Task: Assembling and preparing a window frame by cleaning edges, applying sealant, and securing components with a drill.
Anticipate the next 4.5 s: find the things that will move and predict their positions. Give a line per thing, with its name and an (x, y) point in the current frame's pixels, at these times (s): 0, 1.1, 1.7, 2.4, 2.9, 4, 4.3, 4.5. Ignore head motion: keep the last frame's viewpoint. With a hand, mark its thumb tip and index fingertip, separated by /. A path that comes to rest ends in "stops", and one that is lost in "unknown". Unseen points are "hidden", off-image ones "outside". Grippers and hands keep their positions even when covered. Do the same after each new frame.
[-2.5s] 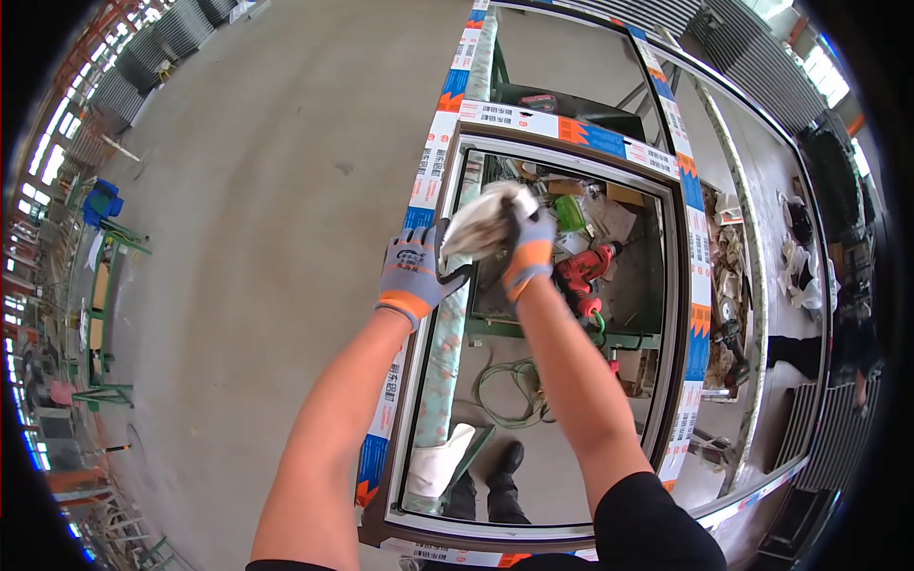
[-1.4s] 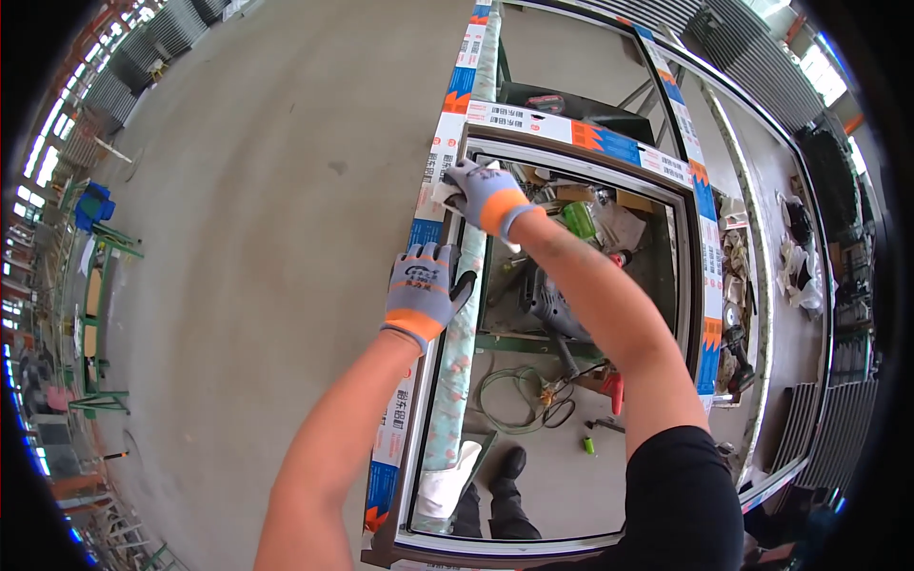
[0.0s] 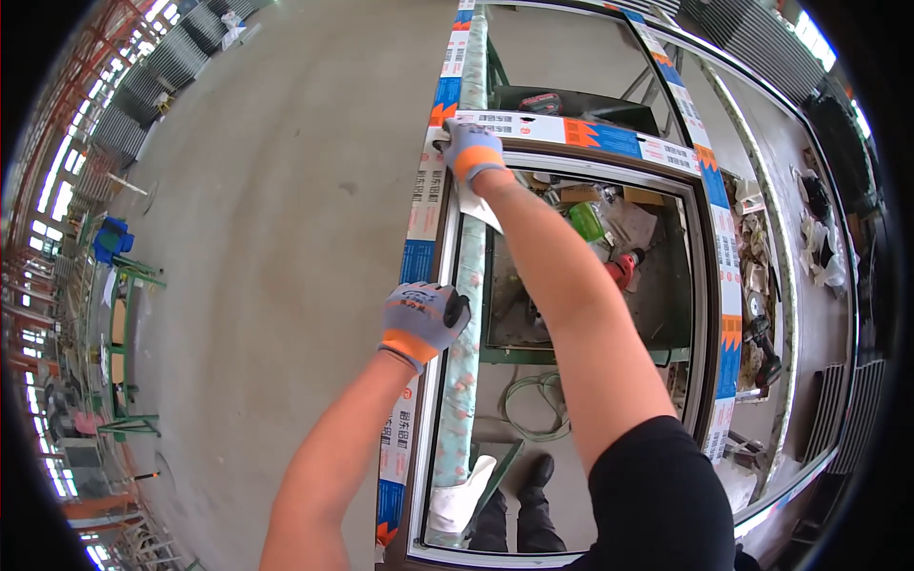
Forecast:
stained white rag: (474, 197) (470, 216) (484, 199) (630, 552) (606, 546) (561, 537) (540, 547) (538, 549)
left hand: (460, 308)/(444, 309) (466, 306)/(448, 305) (461, 302)/(447, 300) (432, 276)/(436, 285) (303, 555)/(308, 554) outside (244, 546)/(247, 548) (252, 512)/(254, 512)
right hand: (430, 151)/(435, 138) (450, 169)/(450, 152) (442, 150)/(448, 142) (630, 541)/(649, 527) (598, 548)/(611, 532) (544, 534)/(572, 523) (512, 546)/(537, 538) (512, 552)/(535, 546)

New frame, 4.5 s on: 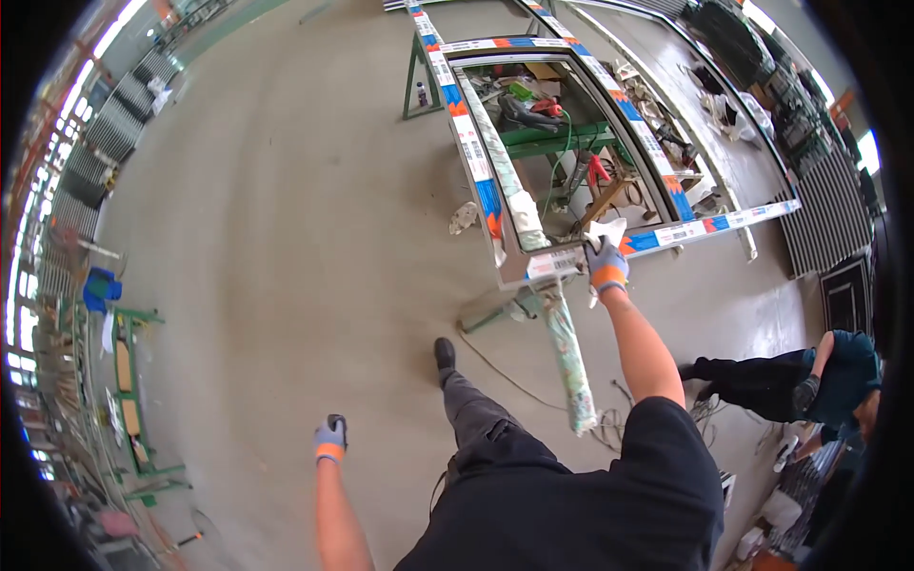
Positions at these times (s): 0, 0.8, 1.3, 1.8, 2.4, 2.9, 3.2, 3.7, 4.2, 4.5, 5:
stained white rag: (606, 236) (627, 271) (496, 163) (472, 100) (456, 83) (448, 76) (452, 69) (446, 75) (455, 92) (444, 64) (445, 63)
left hand: (337, 417)/(339, 418) (297, 258)/(297, 264) (400, 76)/(400, 82) (449, 45)/(457, 45) stops
right hand: (591, 245)/(603, 242) (614, 270)/(630, 279) (472, 155)/(486, 152) (447, 92)/(460, 92) (440, 77)/(449, 76) (444, 69)/(454, 69) (443, 70)/(453, 68) (439, 75)/(449, 74) (453, 91)/(462, 93) (439, 63)/(444, 65) (440, 66)/(443, 68)

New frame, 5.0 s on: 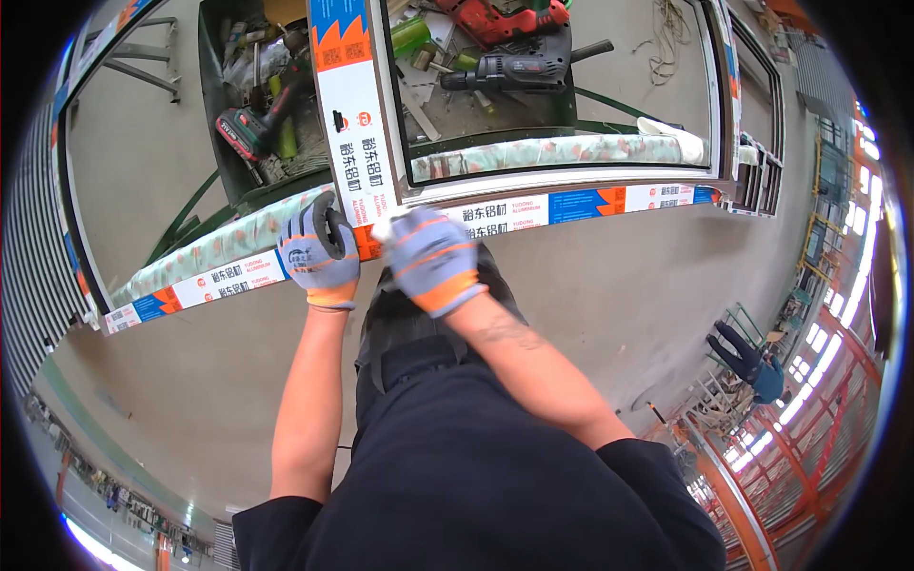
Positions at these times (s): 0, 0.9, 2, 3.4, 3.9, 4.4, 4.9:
stained white rag: (386, 228) (587, 191) (482, 203) (425, 234) (449, 215) (656, 239) (635, 255)
caulking gun with red handle: outside outside outside (557, 9) (723, 69) (712, 174) (677, 187)
left hand: (327, 214)/(327, 197) (307, 221)/(305, 201) (487, 249)/(482, 188) (458, 240)/(450, 205) (494, 217)/(497, 181) (634, 178)/(642, 155) (587, 211)/(613, 184)
right hand: (406, 241)/(411, 232) (569, 185)/(587, 179) (547, 208)/(534, 169) (571, 17)/(566, 12) (754, 130)/(756, 126) (783, 207)/(784, 173) (796, 196)/(786, 154)

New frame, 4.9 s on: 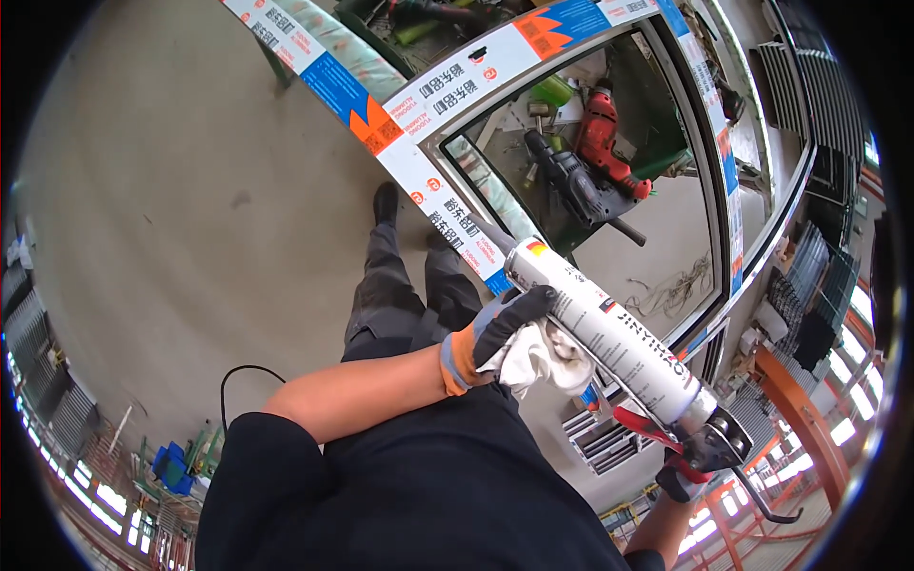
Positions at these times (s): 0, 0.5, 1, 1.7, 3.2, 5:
stained white rag: (540, 360) (552, 358) (553, 359) (544, 355) (524, 327) (529, 357)
caulking gun with red handle: (617, 343) (628, 333) (629, 332) (630, 329) (637, 301) (726, 341)
left hand: (543, 292)/(574, 298) (553, 285)/(585, 302) (553, 287)/(586, 299) (539, 291)/(579, 289) (506, 249)/(556, 246) (550, 333)/(566, 301)
right hand: (682, 438)/(696, 409) (704, 452)/(733, 421) (714, 459)/(744, 426) (735, 475)/(766, 443) (760, 483)/(797, 446) (710, 447)/(721, 421)

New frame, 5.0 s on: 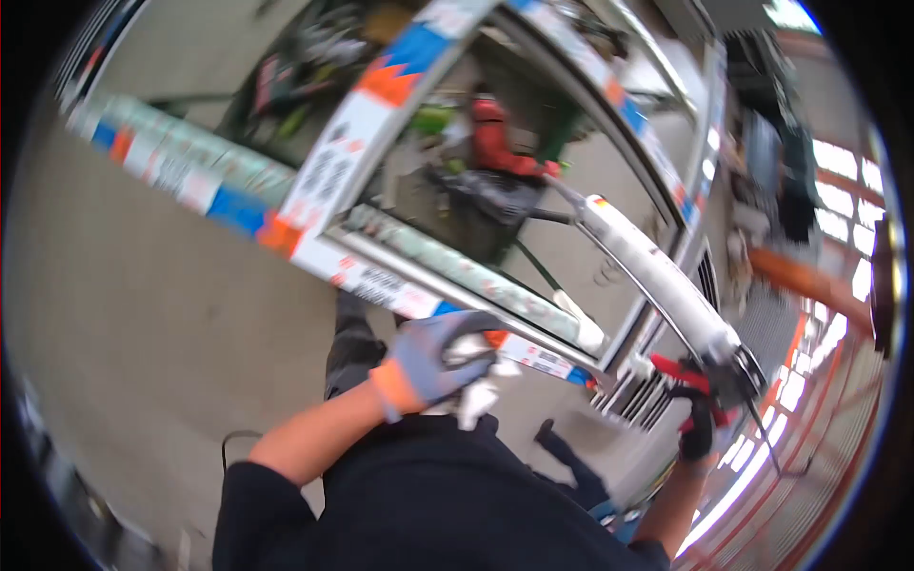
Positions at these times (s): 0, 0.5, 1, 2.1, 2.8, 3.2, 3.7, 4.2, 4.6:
stained white rag: (478, 380) (417, 350) (417, 354) (439, 347) (358, 334) (364, 380) (255, 221) (282, 239) (282, 240)
caulking gun with red handle: (668, 297) (598, 225) (550, 160) (576, 168) stops
left hand: (489, 354)/(497, 319) (413, 338)/(415, 330) (409, 342)/(408, 337) (427, 382)/(444, 361) (309, 317)/(306, 300) (340, 355)/(354, 335) (248, 241)/(245, 227) (318, 252)/(326, 231) (317, 259)/(324, 229)
right hand: (704, 392)/(711, 361) (594, 241)/(597, 243) (556, 171)/(557, 167) (437, 379)/(429, 350) (409, 335)/(408, 335) (365, 356)/(362, 348) (515, 308)/(522, 300) (507, 308)/(516, 296) (506, 309)/(514, 297)

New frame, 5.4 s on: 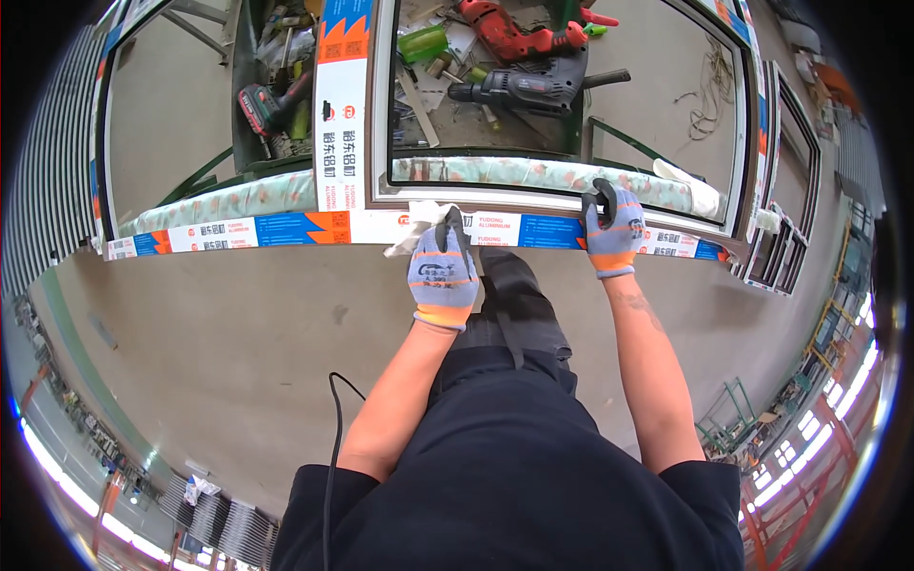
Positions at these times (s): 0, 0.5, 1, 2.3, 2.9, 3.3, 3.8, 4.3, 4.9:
stained white rag: (420, 224) (450, 225) (499, 230) (501, 214) (483, 217) (479, 235) (440, 226) (518, 237) outside
left hand: (461, 250)/(448, 212) (489, 248)/(488, 209) (536, 255)/(545, 232) (552, 228)/(558, 214) (538, 228)/(535, 216) (575, 228)/(575, 218) (524, 228)/(516, 214) (503, 200)/(518, 173) (489, 196)/(489, 167)
right hand: (591, 199)/(599, 184) (589, 201)/(596, 185) (589, 199)/(597, 183) (596, 196)/(597, 183) (600, 201)/(601, 184) (599, 201)/(599, 185) (596, 192)/(600, 178) (510, 293)/(516, 235) outside

